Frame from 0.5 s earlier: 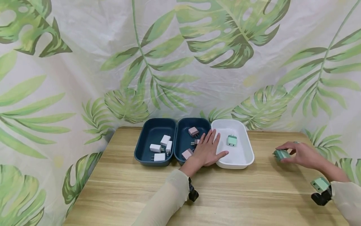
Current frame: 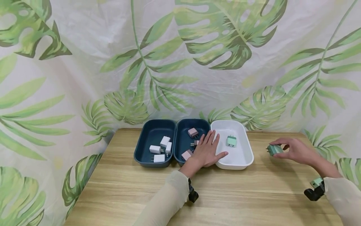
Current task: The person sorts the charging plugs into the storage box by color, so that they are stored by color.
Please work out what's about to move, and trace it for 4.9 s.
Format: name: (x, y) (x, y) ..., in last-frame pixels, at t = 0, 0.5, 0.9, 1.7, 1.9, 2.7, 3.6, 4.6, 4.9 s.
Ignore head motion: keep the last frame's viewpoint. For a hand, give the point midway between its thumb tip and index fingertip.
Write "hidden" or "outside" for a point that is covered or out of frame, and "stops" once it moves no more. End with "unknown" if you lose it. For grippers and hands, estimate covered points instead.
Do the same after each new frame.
green charging plug: (275, 150) (268, 146) (263, 144) (248, 141) (246, 141) (242, 143) (237, 150) stops
right hand: (263, 150) (257, 146) (252, 144) (238, 141) (235, 141) (231, 143) (233, 143) (245, 146) (249, 148)

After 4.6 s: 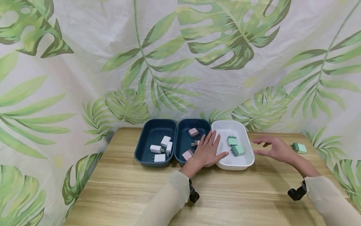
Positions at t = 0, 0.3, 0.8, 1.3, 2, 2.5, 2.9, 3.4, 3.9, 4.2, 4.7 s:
right hand: (246, 147) (250, 149) (259, 154) (271, 161) (287, 167) (297, 174) (302, 177) (305, 183) stops

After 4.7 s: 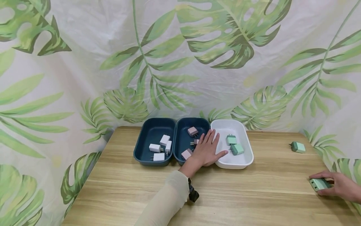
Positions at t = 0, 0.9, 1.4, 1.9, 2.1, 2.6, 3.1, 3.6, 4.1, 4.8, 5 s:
green charging plug: (320, 185) (315, 184) (308, 178) (299, 171) (294, 167) (285, 160) (276, 156) (268, 151) (260, 149) (247, 150) (244, 150)
right hand: (303, 183) (300, 182) (293, 177) (283, 170) (280, 166) (271, 160) (262, 156) (254, 152) (247, 149) (235, 150) (233, 150)

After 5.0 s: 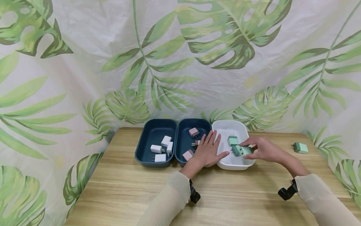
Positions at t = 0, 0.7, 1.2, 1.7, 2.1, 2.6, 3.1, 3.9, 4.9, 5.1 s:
green charging plug: (245, 151) (240, 155) (231, 160) stops
right hand: (234, 151) (231, 153) (233, 152) (239, 151) (246, 149) (256, 148) (268, 148) (282, 148) (286, 148) (286, 148)

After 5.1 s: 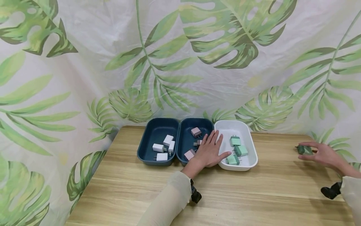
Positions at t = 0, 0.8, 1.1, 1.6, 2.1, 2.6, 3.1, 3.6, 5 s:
green charging plug: (305, 150) (303, 155) (302, 157) (302, 158) (302, 158) (298, 159) (292, 152) (285, 147) (260, 137)
right hand: (290, 150) (288, 154) (287, 155) (288, 157) (289, 158) (285, 158) (278, 152) (272, 147) (246, 137)

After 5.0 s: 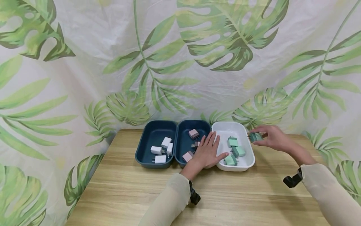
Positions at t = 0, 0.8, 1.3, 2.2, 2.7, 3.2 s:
green charging plug: (256, 137) (242, 135) (237, 133) (233, 131) (229, 133) (229, 133)
right hand: (243, 138) (230, 135) (226, 133) (222, 130) (224, 130) (229, 131)

